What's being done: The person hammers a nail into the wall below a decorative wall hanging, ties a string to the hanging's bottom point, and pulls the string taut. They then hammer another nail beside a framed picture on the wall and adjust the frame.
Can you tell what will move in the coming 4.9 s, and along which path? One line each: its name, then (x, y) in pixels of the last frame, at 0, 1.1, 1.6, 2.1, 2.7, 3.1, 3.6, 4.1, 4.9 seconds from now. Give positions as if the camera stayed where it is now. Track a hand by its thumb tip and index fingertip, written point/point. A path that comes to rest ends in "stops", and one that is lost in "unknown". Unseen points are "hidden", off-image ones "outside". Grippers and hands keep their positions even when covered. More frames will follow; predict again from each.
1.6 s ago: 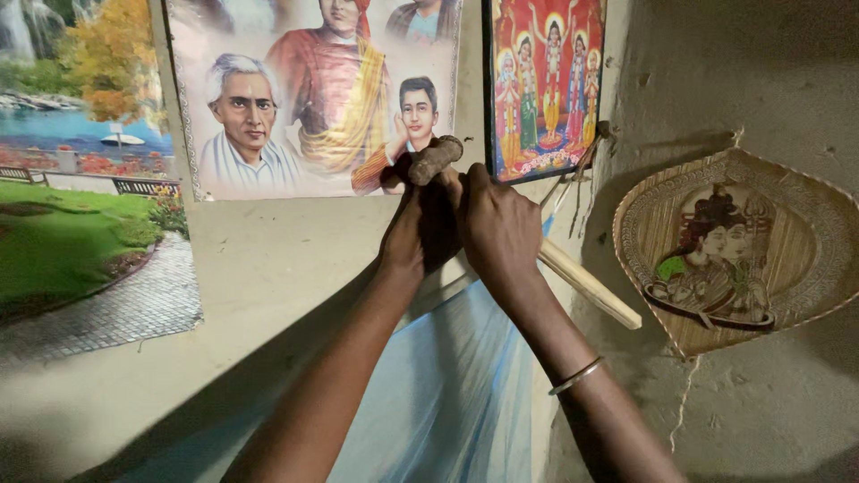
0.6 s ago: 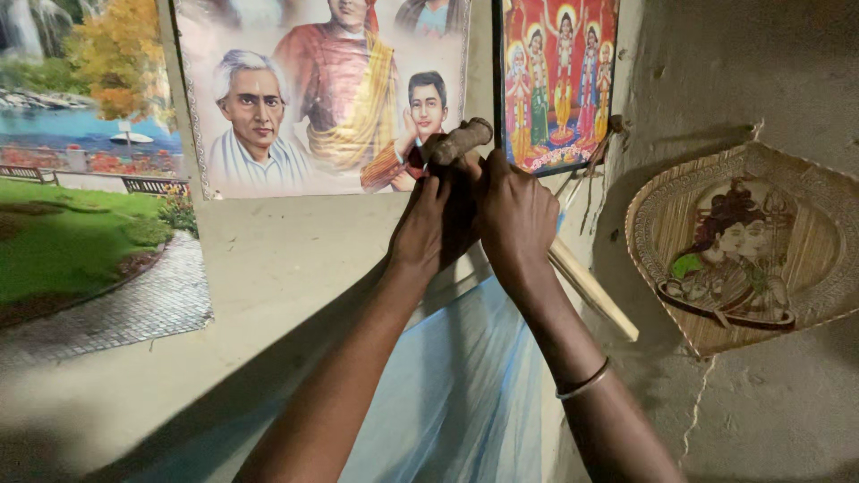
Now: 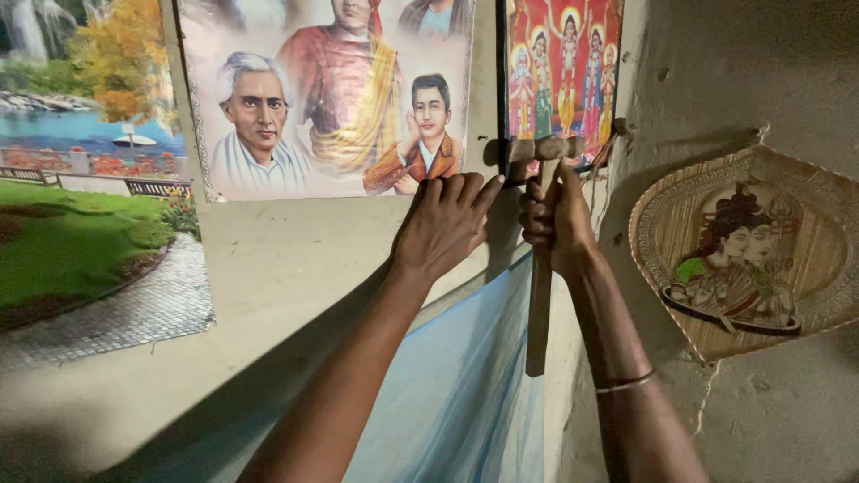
wooden-handled hammer: (544, 241) (523, 239) (521, 236) (515, 232) (521, 228) (533, 231) (540, 238) (525, 234) (521, 240)
left hand: (480, 220)/(494, 174) (477, 222)/(469, 197) (477, 224)/(466, 200) (459, 202)/(462, 177) (468, 200)/(463, 165) (460, 220)/(480, 178) (479, 219)/(490, 174) (476, 219)/(476, 190) (454, 203)/(460, 173)
right hand: (566, 159)/(545, 197) (548, 151)/(522, 191) (546, 147)/(523, 192) (469, 180)/(492, 190) (465, 170)/(494, 185) (486, 167)/(505, 175) (568, 156)/(534, 192) (559, 154)/(525, 186) (463, 192)/(490, 197)

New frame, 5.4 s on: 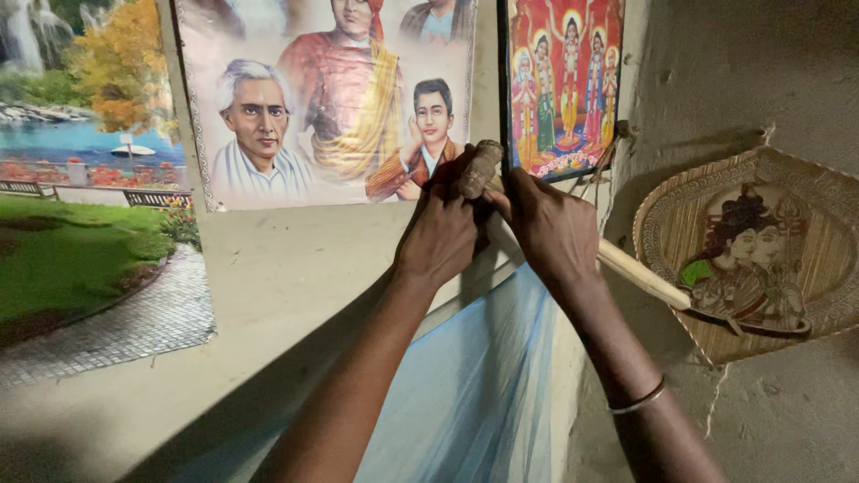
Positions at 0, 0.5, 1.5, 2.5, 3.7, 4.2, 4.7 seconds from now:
wooden-handled hammer: (564, 225) (563, 219) (539, 240) (562, 186) stops
left hand: (476, 224)/(474, 191) (469, 230)/(457, 225) (481, 223)/(487, 187) (482, 218)/(489, 186) (483, 146)/(477, 156) (483, 147)/(483, 144) (484, 146)/(485, 142)
right hand: (487, 195)/(515, 189) (492, 188)/(517, 179) (558, 155)/(527, 191) (515, 188)/(554, 192) (517, 188)/(566, 176) stops

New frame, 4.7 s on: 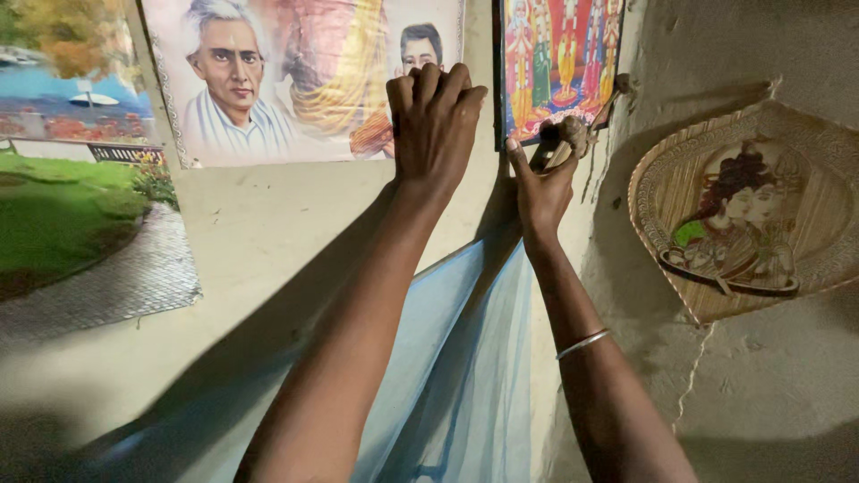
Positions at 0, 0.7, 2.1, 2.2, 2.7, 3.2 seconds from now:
wooden-handled hammer: (560, 148) (559, 148) (606, 342) (618, 399) outside outside
black-framed deity picture: (560, 34) (560, 34) (539, 48) (539, 48) (539, 48) hidden
small metal nail: hidden (496, 99) (463, 188) (460, 195) outside outside
left hand: (475, 99)/(475, 94) (489, 98)/(481, 104) (461, 190)/(452, 189) (462, 204)/(452, 202) outside outside
right hand: (510, 145)/(565, 130) (511, 143)/(566, 124) (598, 266)/(615, 279) (605, 324)/(620, 331) outside outside

